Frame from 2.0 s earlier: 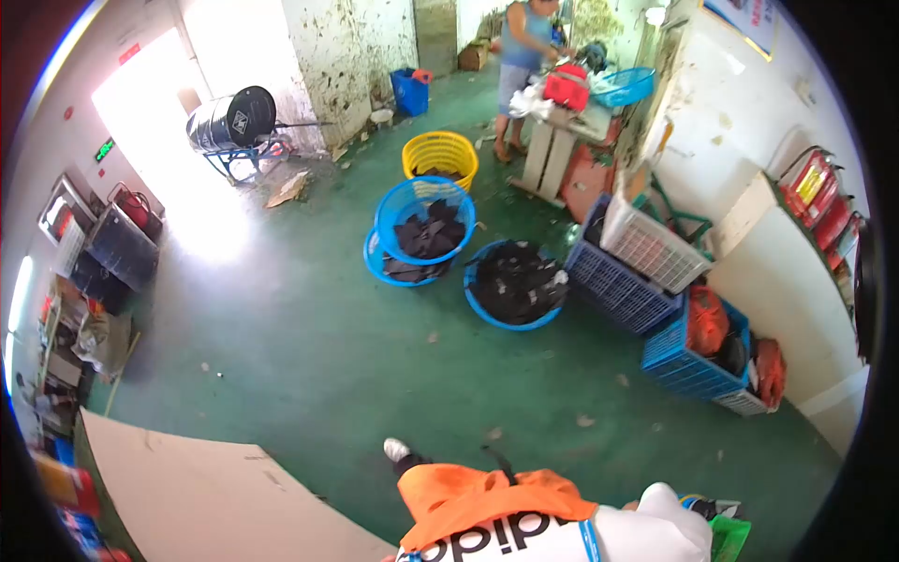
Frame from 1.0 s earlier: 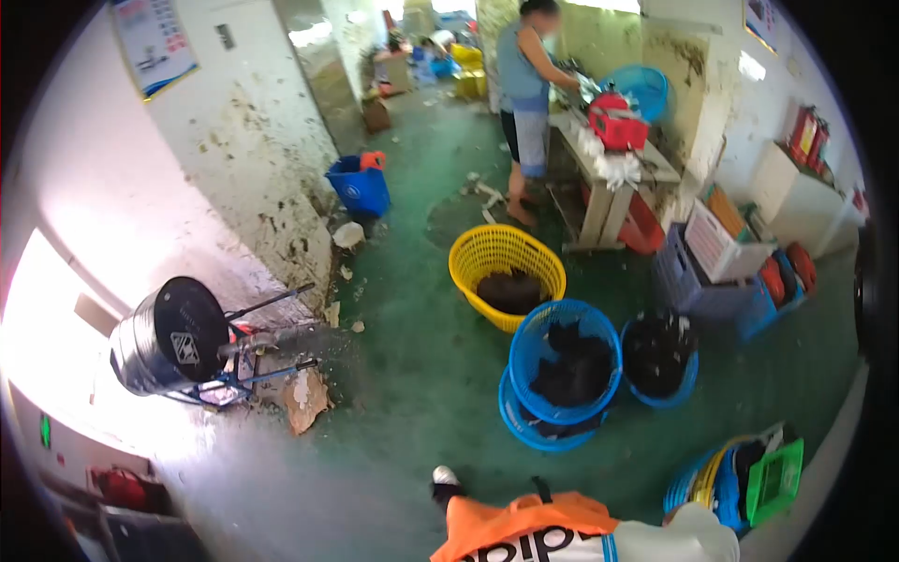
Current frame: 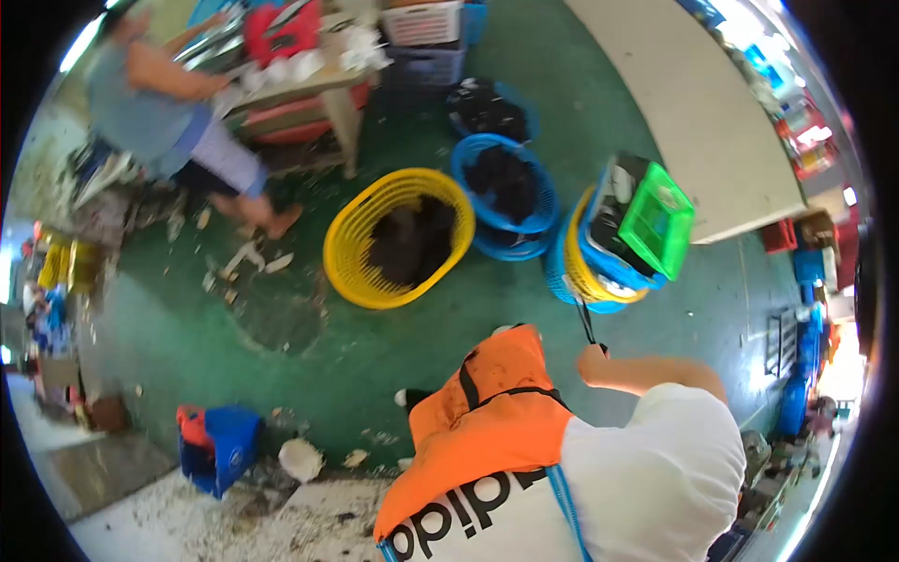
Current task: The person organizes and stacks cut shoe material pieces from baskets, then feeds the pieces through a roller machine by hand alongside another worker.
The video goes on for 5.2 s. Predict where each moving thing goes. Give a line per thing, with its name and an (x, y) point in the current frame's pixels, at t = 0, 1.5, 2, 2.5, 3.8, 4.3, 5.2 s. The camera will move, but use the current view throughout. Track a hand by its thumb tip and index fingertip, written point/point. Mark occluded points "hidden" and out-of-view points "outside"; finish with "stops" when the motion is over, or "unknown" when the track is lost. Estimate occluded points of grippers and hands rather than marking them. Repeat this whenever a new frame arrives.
green rectangular plastic basket: (657, 221) (235, 319) (159, 306) (140, 291) (147, 298) (147, 306) (128, 260)
white basket of black and grey shoe pieces: (618, 208) (279, 313) (202, 289) (179, 275) (190, 282) (193, 284) (166, 234)
blue rectangular basket with a dark stain: (601, 256) (239, 307) (178, 290) (164, 275) (173, 277) (172, 293) (138, 249)
yellow round basket of white pieces: (580, 267) (196, 283) (151, 257) (140, 242) (141, 256) (144, 266) (113, 240)
blue round plastic basket: (560, 274) (216, 289) (172, 254) (153, 246) (157, 258) (157, 274) (155, 247)
black strap: (586, 323) hidden hidden (96, 232) (105, 221) (100, 240) (76, 226)
left hand: (369, 469)/(374, 472) (85, 264)/(87, 267) (93, 206)/(95, 208) (100, 175)/(102, 173) (97, 176)/(98, 172) (86, 234)/(87, 239) (68, 214)/(69, 217)
right hand: (598, 369)/(599, 370) (114, 275)/(118, 278) (91, 241)/(92, 246) (77, 238)/(76, 241) (86, 221)/(86, 224) (79, 231)/(80, 234) (64, 217)/(63, 222)

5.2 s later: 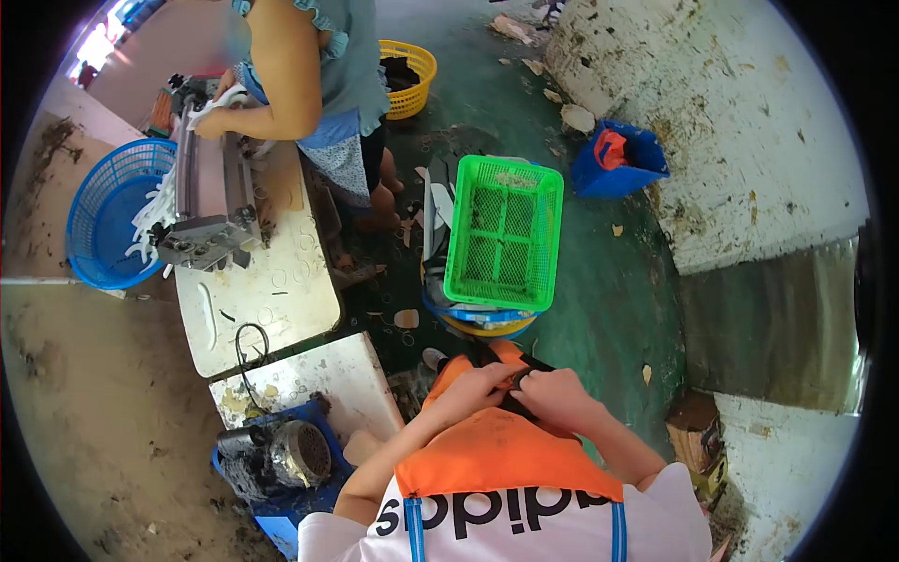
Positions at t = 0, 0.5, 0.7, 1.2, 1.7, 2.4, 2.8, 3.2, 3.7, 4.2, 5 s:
blue rectangular basket with a dark stain: (478, 315) (501, 308) stops
yellow round basket of white pieces: (487, 329) (504, 321) stops
blue round plastic basket: (501, 303) (502, 332) stops
black strap: (513, 372) (665, 303) (769, 178) (347, 428) (380, 426) (318, 506) (339, 462) (344, 425) stops
curved white strip: (207, 316) (207, 316) (207, 316) (207, 316) (207, 316) (207, 316) (207, 316) (207, 316) (176, 356) (89, 274) hidden
left hand: (503, 395)/(509, 382) (609, 386)/(609, 353) (483, 340)/(484, 347) (241, 460)/(247, 455) (378, 450)/(366, 433) (303, 535)/(298, 544) (329, 469)/(339, 487) (347, 420)/(332, 437) (405, 396)/(398, 406) (463, 329)/(468, 333) (453, 243)/(471, 252)
right hand: (519, 398)/(533, 397) (765, 300)/(755, 278) unknown

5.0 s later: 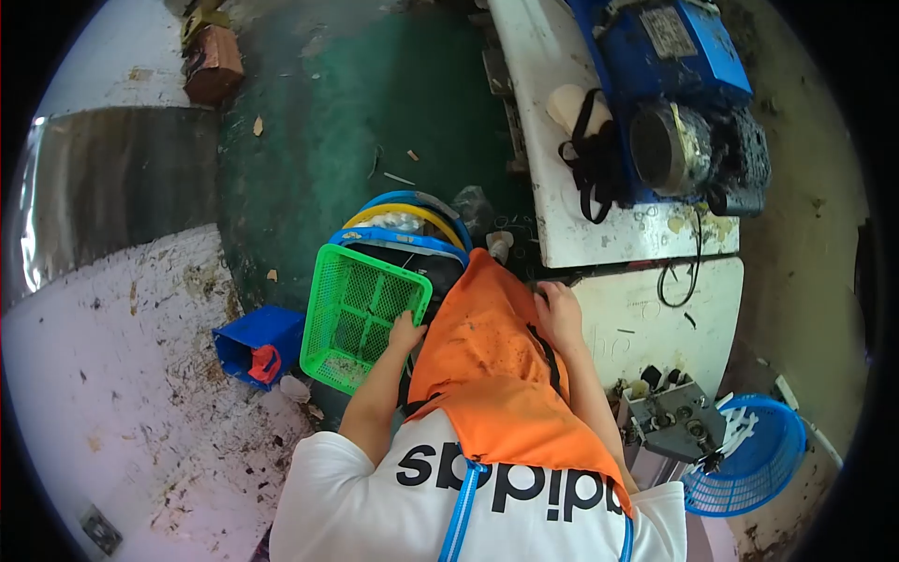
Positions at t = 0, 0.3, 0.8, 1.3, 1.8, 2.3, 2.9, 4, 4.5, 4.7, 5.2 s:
green rectangular plastic basket: (361, 320) (356, 316) (352, 297) (363, 314) (368, 308) (413, 227) (404, 199) (770, 146) (795, 133) stops
white basket of black and grey shoe pieces: (421, 270) (421, 270) (421, 270) (421, 270) (428, 259) (319, 245) (315, 233) (433, 196) (404, 225) (386, 207) (387, 221)
blue rectangular basket with a dark stain: (400, 240) (400, 240) (400, 240) (400, 240) (380, 244) (420, 150) (338, 195) (377, 164) stops
yellow round basket of white pieces: (403, 218) (403, 218) (403, 218) (403, 218) (384, 218) (398, 146) (401, 131) (377, 151) stops
blue round plastic basket: (407, 201) (407, 201) (407, 201) (407, 201) (376, 203) (439, 132) (453, 115) stops
left hand: (425, 328)/(409, 311) (421, 299)/(412, 279) (402, 255)/(389, 236) (331, 357)/(322, 368) (333, 352)/(340, 352) (330, 283)/(334, 282) (345, 252)/(345, 243) (434, 258)/(431, 249) (339, 285)/(328, 287) (341, 274)/(333, 277) (343, 272)/(342, 280)
right hand: (537, 297)/(538, 288) (547, 296)/(547, 288) (532, 293)/(533, 285) (466, 232)/(469, 233) (413, 196)/(414, 190) (483, 158)/(492, 154) (520, 230)/(513, 237) (750, 216)/(748, 217) (674, 228)/(675, 221) (456, 176)/(455, 170) (461, 169)/(471, 155)

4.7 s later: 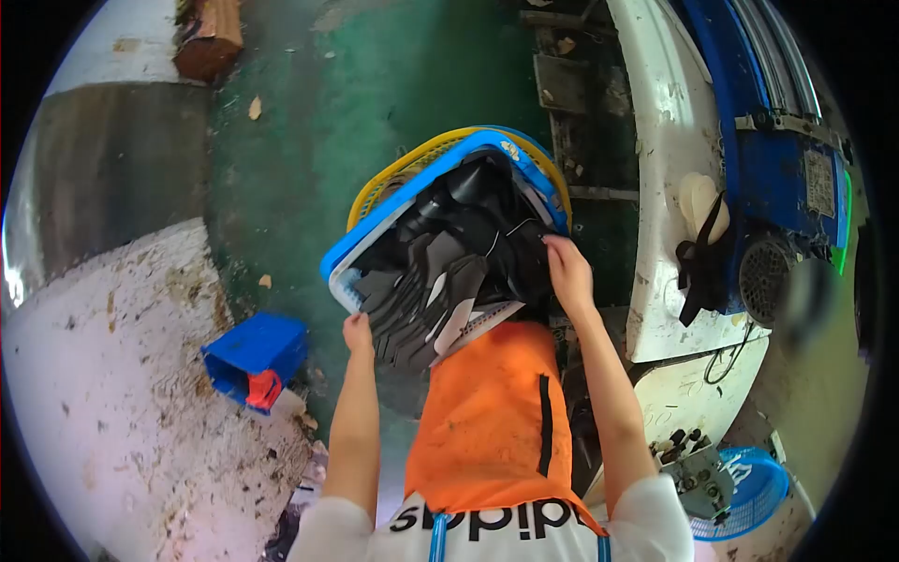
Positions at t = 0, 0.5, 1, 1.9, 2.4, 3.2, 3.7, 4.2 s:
white basket of black and grey shoe pieces: (447, 260) (441, 270) (438, 304) (802, 338) (848, 261) (833, 256) (828, 251) (830, 270)
grey and white shoe panel: hidden hidden hidden (719, 365) (719, 365) (719, 365) (797, 255) hidden
left hand: (367, 315)/(355, 317) (374, 321)/(370, 325) (353, 382)/(355, 360) (674, 173)/(650, 125) unknown
right hand: (559, 251)/(556, 242) (534, 217)/(547, 200) (530, 229)/(547, 218) unknown

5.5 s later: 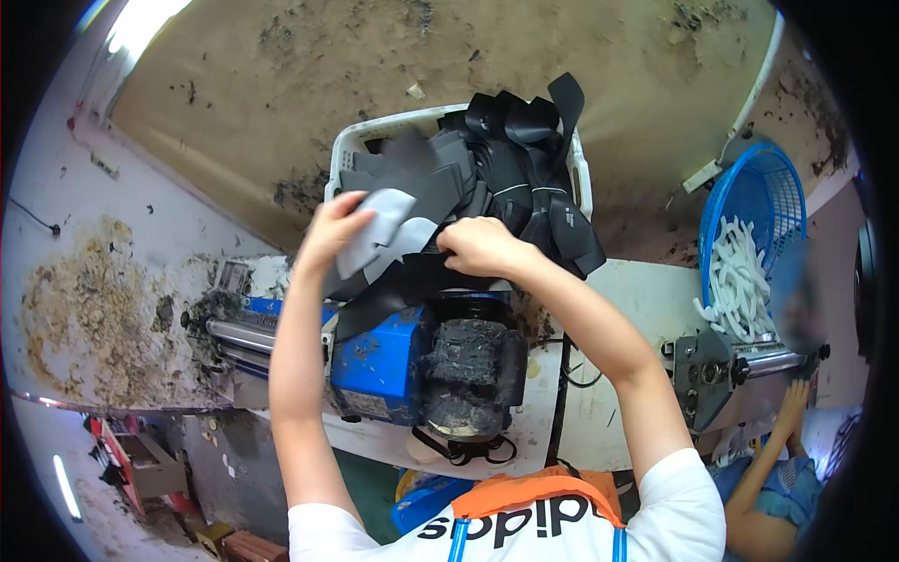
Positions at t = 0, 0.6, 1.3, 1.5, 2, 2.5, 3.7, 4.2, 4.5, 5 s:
blue rectangular basket with a dark stain: (428, 502) (428, 502) (428, 502) (462, 521) (465, 536) outside (581, 245) (597, 289) (623, 305) (601, 281)
grey and white shoe panel: (377, 225) (404, 242) hidden hidden hidden hidden hidden hidden hidden hidden
left hand: (377, 221)/(373, 198) (379, 254)/(362, 213) outside outside outside outside (580, 549)/(570, 543) (633, 478)/(612, 452) (626, 451)/(609, 420) (621, 425)/(587, 389)
right hand: (457, 259)/(454, 247) (522, 227)/(499, 216) (512, 495)/(507, 476) (457, 486)/(445, 469) (446, 526)/(436, 525) outside (663, 419)/(666, 378) (621, 413)/(619, 400) (762, 324)/(758, 322) (759, 155)/(756, 154)

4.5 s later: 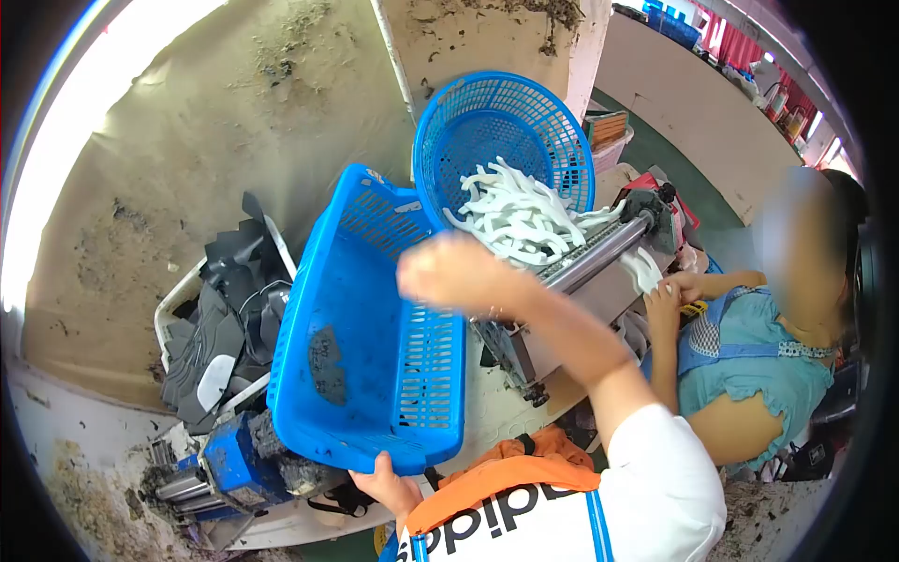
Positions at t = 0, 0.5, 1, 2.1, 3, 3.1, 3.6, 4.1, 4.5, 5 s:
white basket of black and grey shoe pieces: (225, 323) (225, 323) (225, 323) (225, 323) (197, 357) (177, 375) (199, 469) (236, 466) stops
blue rectangular basket with a dark stain: (368, 330) (365, 313) (377, 264) (383, 272) (367, 293) (367, 293) (367, 293) (369, 286) (353, 265) (349, 272)
blue round basket of white strips: (503, 166) (505, 164) (535, 159) (512, 149) stops
grey and white shoe panel: hidden hidden hidden (196, 383) (175, 400) (156, 419) (209, 548) (252, 554) (250, 555) outside
left hand: (385, 454)/(354, 435) (369, 434)/(329, 420) (344, 336)/(314, 320) (298, 384)/(267, 374) (143, 400)/(148, 399) (124, 422)/(130, 417) outside outside outside outside
right hand: (413, 279)/(427, 275) (447, 101)/(446, 101) (511, 69)/(511, 68) (344, 238)/(320, 229) (253, 268)/(252, 267) (223, 268)/(224, 267) (198, 370)/(203, 364) (340, 230)/(317, 226) (308, 193)/(305, 191) (319, 186)/(316, 179)

